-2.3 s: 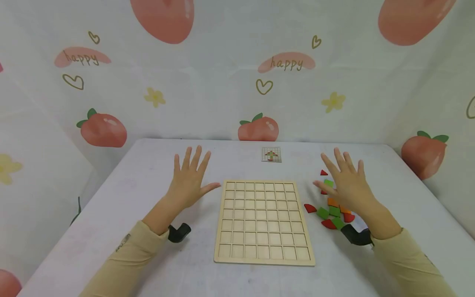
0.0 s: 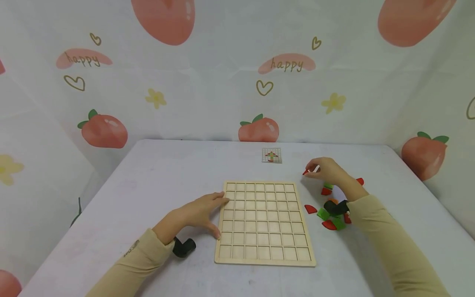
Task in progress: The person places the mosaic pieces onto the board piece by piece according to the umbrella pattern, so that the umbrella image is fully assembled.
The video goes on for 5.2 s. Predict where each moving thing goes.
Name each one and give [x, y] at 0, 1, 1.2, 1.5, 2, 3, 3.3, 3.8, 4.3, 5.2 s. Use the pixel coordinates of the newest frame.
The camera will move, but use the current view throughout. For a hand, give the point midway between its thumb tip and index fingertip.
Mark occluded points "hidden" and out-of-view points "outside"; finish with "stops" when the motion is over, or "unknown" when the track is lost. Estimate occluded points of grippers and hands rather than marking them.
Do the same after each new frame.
red triangle tile: [306, 172] [262, 195] stops
red quarter-circle tile: [326, 192] [326, 192] [326, 192] [326, 192] [326, 192] [326, 192] [326, 192] [325, 191] [325, 190] [302, 192]
right hand: [305, 175] [258, 198] [257, 199] [257, 199] [259, 196] [324, 180] [332, 185] [326, 195] [323, 195] [299, 197]

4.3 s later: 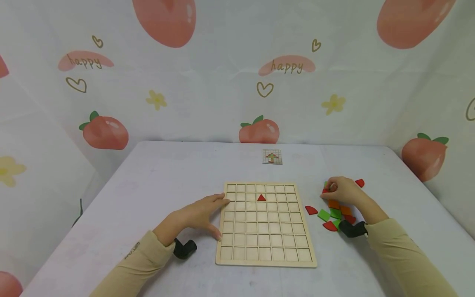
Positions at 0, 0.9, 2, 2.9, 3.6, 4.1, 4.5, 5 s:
red quarter-circle tile: [325, 191] [303, 193] [275, 206] stops
right hand: [323, 196] [300, 198] [273, 208] [271, 206] [302, 206] [306, 213] stops

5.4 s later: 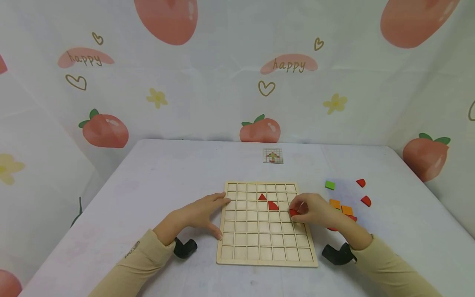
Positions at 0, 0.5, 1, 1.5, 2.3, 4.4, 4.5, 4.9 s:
green square tile: [330, 185] [330, 185] [330, 185] [330, 185] [329, 184] [302, 188] [299, 192] [287, 202]
right hand: [290, 218] [282, 219] [280, 219] [292, 208] [328, 188] [303, 193] [299, 196] [287, 206]

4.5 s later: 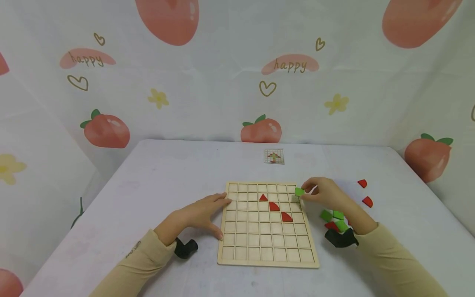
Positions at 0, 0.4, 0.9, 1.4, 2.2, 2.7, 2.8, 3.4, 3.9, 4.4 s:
green square tile: [300, 192] [288, 202] [281, 212] [276, 215] stops
green square tile: [327, 215] [327, 215] [327, 215] [327, 215] [327, 215] [327, 215] [327, 215] [325, 214] [325, 214] [314, 207]
right hand: [301, 196] [288, 206] [281, 216] [277, 219] [276, 220] [300, 205] [308, 205] [324, 218] [323, 219] [312, 212]

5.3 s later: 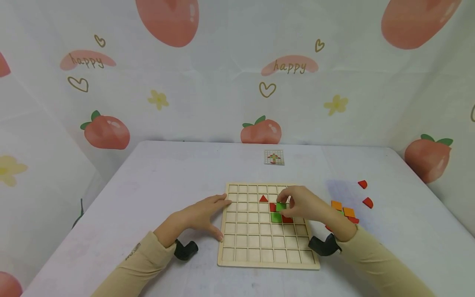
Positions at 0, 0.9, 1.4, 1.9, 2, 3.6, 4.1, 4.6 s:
green square tile: [281, 207] [265, 207] stops
right hand: [278, 210] [261, 210] [260, 210] [260, 209] [260, 210] [318, 195] [331, 203] [331, 208]

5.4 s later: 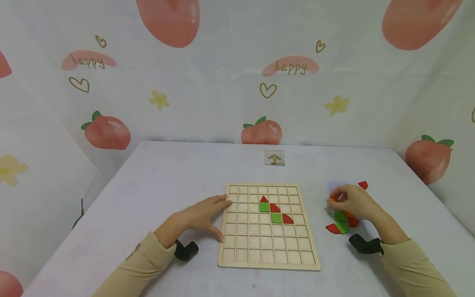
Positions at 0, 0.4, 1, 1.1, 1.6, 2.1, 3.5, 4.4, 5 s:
orange square tile: [332, 200] [320, 201] [298, 205] [295, 206] [281, 210] [271, 214] [266, 214] [265, 218] [265, 218]
right hand: [328, 205] [315, 205] [293, 210] [290, 211] [276, 215] [264, 220] [258, 221] [270, 212] [306, 197]

